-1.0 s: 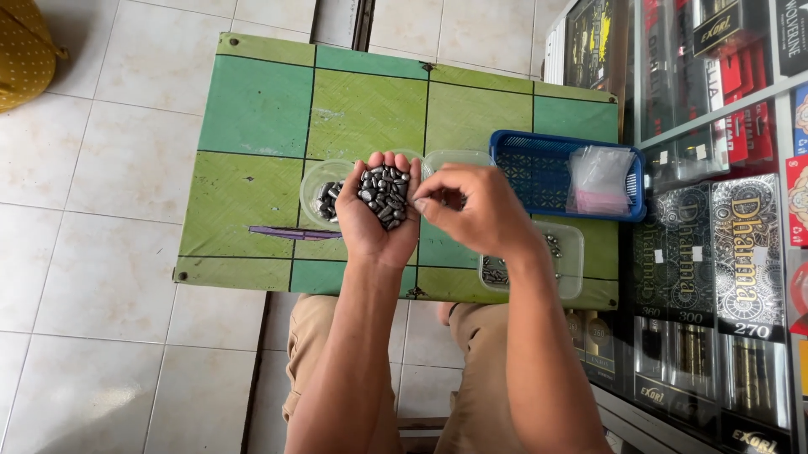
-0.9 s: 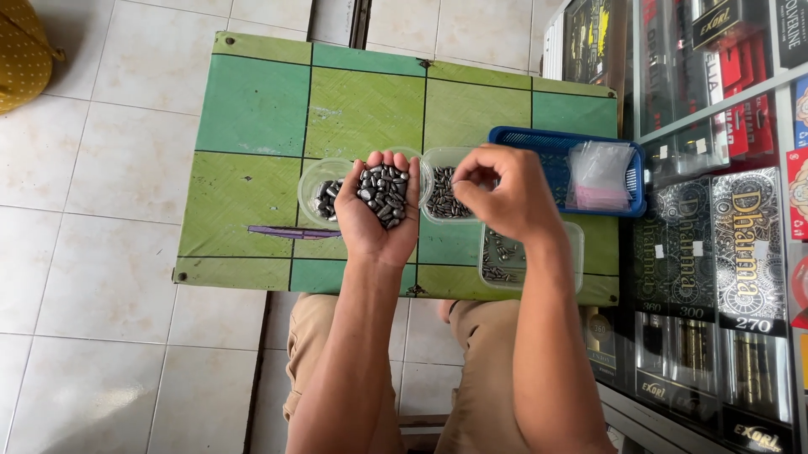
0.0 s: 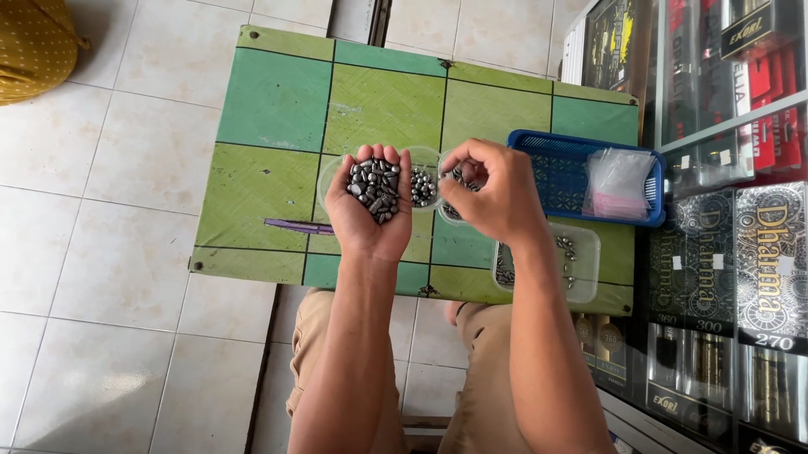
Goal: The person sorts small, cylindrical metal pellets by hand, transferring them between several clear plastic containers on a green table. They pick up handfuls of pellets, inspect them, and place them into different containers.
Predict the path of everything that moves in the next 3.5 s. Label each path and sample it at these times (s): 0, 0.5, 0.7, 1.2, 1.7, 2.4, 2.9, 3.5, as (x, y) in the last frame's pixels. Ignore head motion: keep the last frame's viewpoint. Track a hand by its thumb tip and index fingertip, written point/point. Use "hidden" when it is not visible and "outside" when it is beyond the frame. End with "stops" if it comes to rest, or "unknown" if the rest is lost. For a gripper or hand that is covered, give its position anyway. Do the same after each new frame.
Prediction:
handful of metal pellets: (374, 188) (371, 185) (377, 190) (404, 195) (388, 193) (377, 192) (358, 188) (393, 195)
left hand: (351, 157)/(369, 146) (349, 154)/(367, 147) (353, 157)/(372, 150) (382, 162)/(403, 156) (365, 159)/(385, 152) (356, 161)/(376, 150) (332, 158)/(352, 149) (371, 161)/(392, 155)
right hand: (443, 184)/(444, 175) (388, 204)/(378, 197) (445, 178)/(445, 178) (436, 186)/(418, 165) (436, 161)/(432, 164) (394, 181)/(394, 167) (429, 166)/(429, 165) (424, 191)/(407, 166)

